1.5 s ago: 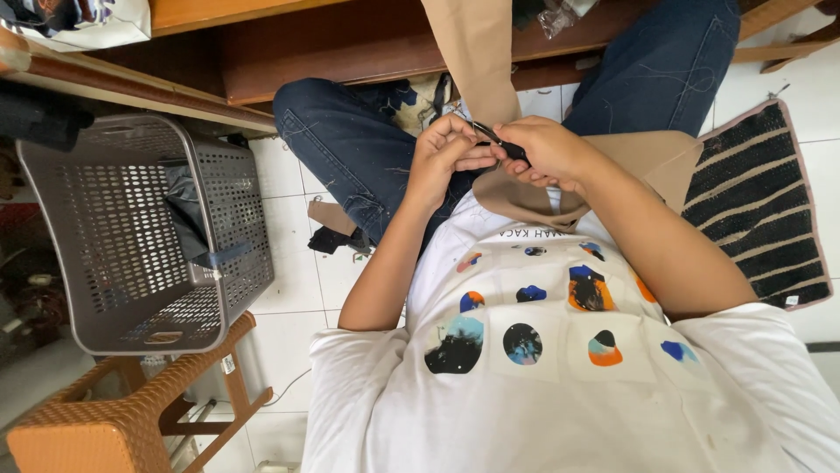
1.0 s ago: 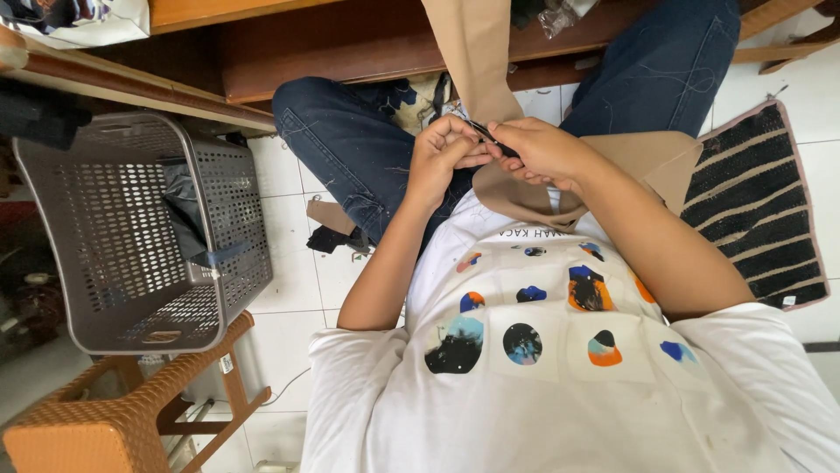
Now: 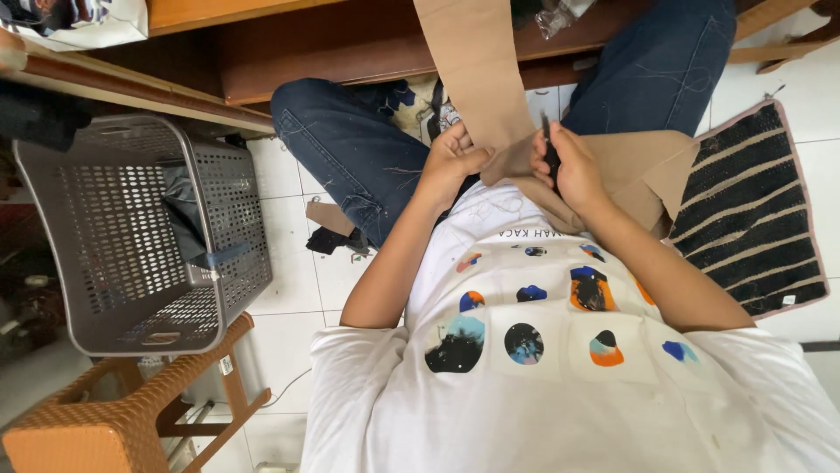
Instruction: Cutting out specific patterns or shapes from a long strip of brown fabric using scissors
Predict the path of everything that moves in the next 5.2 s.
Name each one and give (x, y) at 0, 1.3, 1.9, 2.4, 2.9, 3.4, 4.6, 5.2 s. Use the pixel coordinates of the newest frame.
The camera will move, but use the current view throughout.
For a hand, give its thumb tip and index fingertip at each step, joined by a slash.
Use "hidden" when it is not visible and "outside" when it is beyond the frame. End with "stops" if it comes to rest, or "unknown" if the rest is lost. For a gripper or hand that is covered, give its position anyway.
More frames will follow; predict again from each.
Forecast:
long brown fabric strip: (501, 137) (531, 122) (523, 128) (530, 127) (534, 128) (536, 132) (523, 124) (527, 122)
small black scissors: (550, 150) (609, 113) (601, 115) (606, 114) (609, 116) (609, 116) (528, 194) (526, 189)
left hand: (496, 150)/(492, 124) (457, 137)/(465, 126) (482, 146)/(486, 145) (456, 123)/(467, 110) (495, 142)/(498, 135) (490, 141)/(498, 145) (488, 157)/(488, 164) (494, 160)/(495, 169)
right hand: (556, 118)/(540, 148) (572, 108)/(600, 126) (565, 108)/(592, 132) (575, 104)/(600, 129) (575, 105)/(600, 130) (577, 104)/(601, 129) (517, 162)/(520, 199) (516, 156)/(519, 191)

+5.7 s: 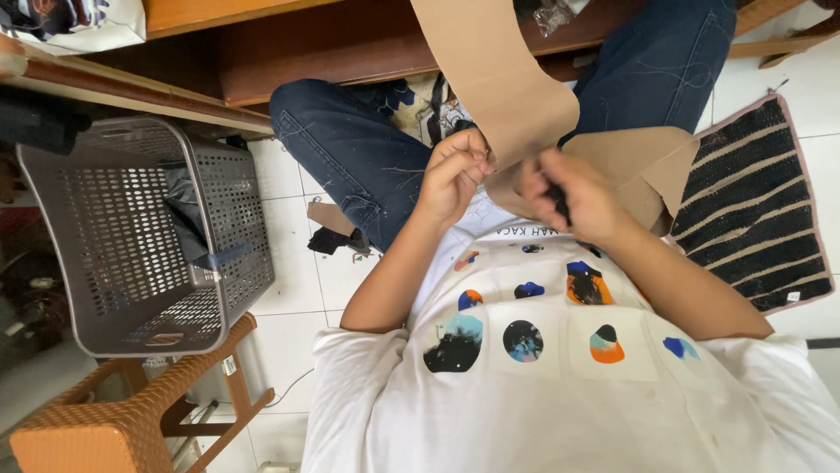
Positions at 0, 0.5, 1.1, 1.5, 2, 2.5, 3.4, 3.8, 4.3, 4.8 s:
small black scissors: (555, 194) (602, 134) (607, 137) (611, 137) (623, 127) (625, 131) (651, 141) (550, 207) (546, 205) (543, 203)
left hand: (482, 157)/(481, 165) (443, 116)/(461, 107) (477, 126)/(463, 108) (463, 118)/(450, 110) (445, 116)/(480, 91) (479, 139)/(471, 97) (499, 158)/(491, 109) (510, 168)/(500, 115) (511, 173)/(506, 121) (513, 173)/(509, 125)
right hand: (556, 149)/(546, 182) (553, 135)/(594, 153) (561, 133)/(602, 161) (562, 132)/(601, 161) (565, 125)/(609, 154) (578, 127)/(615, 159) (647, 130)/(631, 147) (541, 179)/(536, 211) (539, 177)/(534, 211) (534, 174)/(535, 209)

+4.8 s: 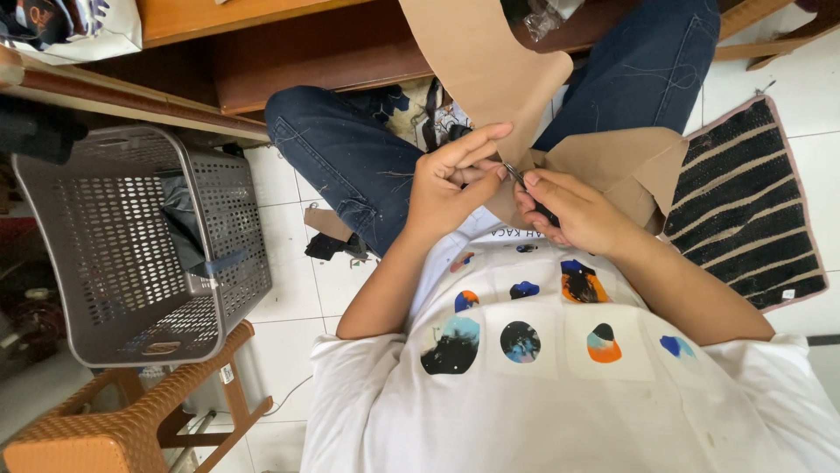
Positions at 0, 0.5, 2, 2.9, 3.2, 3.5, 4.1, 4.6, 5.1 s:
long brown fabric strip: (520, 112) (518, 112) (420, 102) (492, 130) (477, 156) (504, 112) (499, 75) (498, 96) (508, 142)
small black scissors: (535, 202) (533, 200) (570, 172) (618, 224) (591, 217) (580, 239) (653, 151) (622, 201) (603, 208)
left hand: (505, 173)/(500, 126) (503, 177)/(501, 127) (363, 119)/(324, 73) (410, 100)/(401, 88) (341, 143)/(399, 94) (481, 140)/(502, 124) (348, 10)/outside (410, 84)/(409, 44) (471, 114)/(533, 76)
right hand: (526, 174)/(527, 209) (521, 175)/(524, 207) (532, 197)/(573, 181) (597, 177)/(607, 229) (576, 178)/(588, 221) (561, 192)/(573, 237) (575, 152)/(636, 178) (570, 186)/(621, 213) (555, 205)/(600, 216)

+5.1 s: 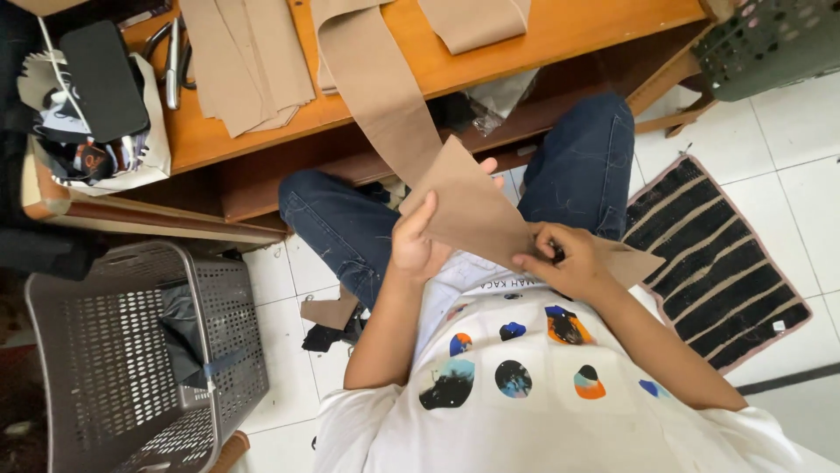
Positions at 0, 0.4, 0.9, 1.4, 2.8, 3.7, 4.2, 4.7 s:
long brown fabric strip: (466, 208) (419, 180) (340, 93) (401, 136) (408, 129) (412, 134) (409, 184) (404, 178)
small black scissors: (555, 251) (573, 249) (593, 215) (564, 193) (484, 149) (508, 208) (541, 164) (542, 202)
left hand: (432, 189)/(473, 158) (362, 168)/(397, 114) (125, 60)/outside (427, 161)/(428, 129) (391, 58)/(362, 0) (375, 152)/(391, 100) (327, 156)/(417, 107) (253, 149)/(351, 120)
right hand: (517, 254)/(554, 257) (543, 261)/(570, 260) (595, 176)/(587, 204) (524, 197)/(566, 209) (445, 185)/(494, 162) (521, 154)/(474, 150) (538, 180)/(525, 169) (482, 219)/(545, 220)

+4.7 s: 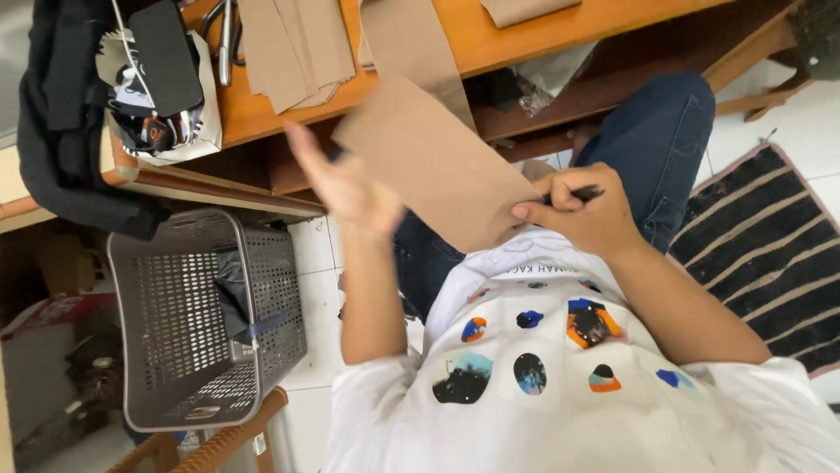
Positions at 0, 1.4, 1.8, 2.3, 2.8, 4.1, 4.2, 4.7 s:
long brown fabric strip: (436, 164) (455, 194) (452, 193) (459, 192) (439, 190) (470, 216) (463, 210) (432, 186)
small black scissors: (581, 194) (596, 211) (613, 195) (596, 187) (666, 170) (648, 130) (657, 139) (554, 234)
left hand: (291, 131)/(386, 103) (522, 242)/(522, 203) (518, 242)/(520, 200) (518, 244)/(515, 193) (497, 236)/(489, 177) (513, 276)/(523, 189) (511, 270)/(519, 183) (476, 224)/(447, 138)
right hand: (515, 209)/(584, 214) (530, 220)/(597, 235) (545, 192)/(606, 221) (525, 199)/(597, 212) (606, 154)/(644, 190) (579, 136)/(635, 163) (591, 136)/(634, 172) (510, 263)/(510, 248)

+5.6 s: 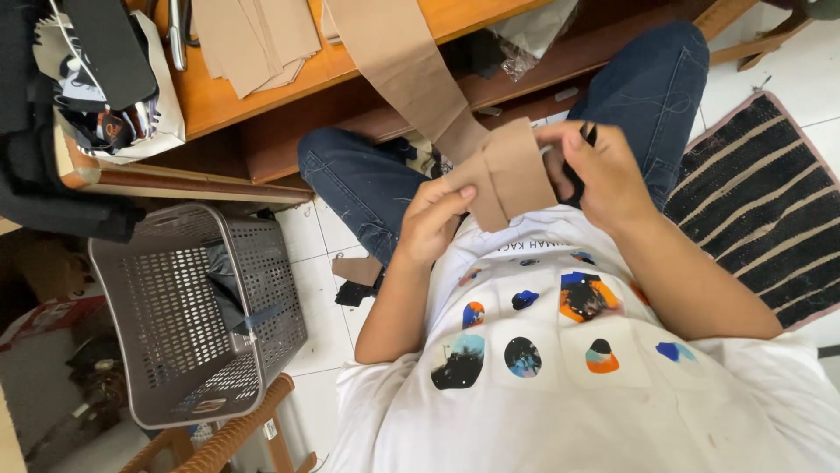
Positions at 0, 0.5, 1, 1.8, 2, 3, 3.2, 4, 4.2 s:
long brown fabric strip: (501, 173) (484, 156) (496, 181) (457, 149) (453, 141) (410, 134) (411, 137) (391, 148) (429, 158)
small black scissors: (584, 142) (583, 163) (614, 131) (567, 161) (599, 150) (546, 164) (521, 175) (528, 172) (549, 181)
left hand: (475, 190)/(493, 177) (457, 177)/(472, 179) (464, 193)/(479, 179) (464, 211)/(450, 145) (473, 185)/(462, 138) (366, 138)/(419, 111) (362, 139)/(418, 111) (325, 149)/(376, 110) (313, 149)/(389, 106)
right hand: (564, 131)/(526, 139) (521, 169)/(533, 166) (581, 113)/(572, 111) (507, 168)/(520, 150) (566, 125)/(564, 121) (487, 204)/(499, 138) (477, 190)/(499, 179) (491, 189)/(503, 185) (503, 194)/(513, 195)

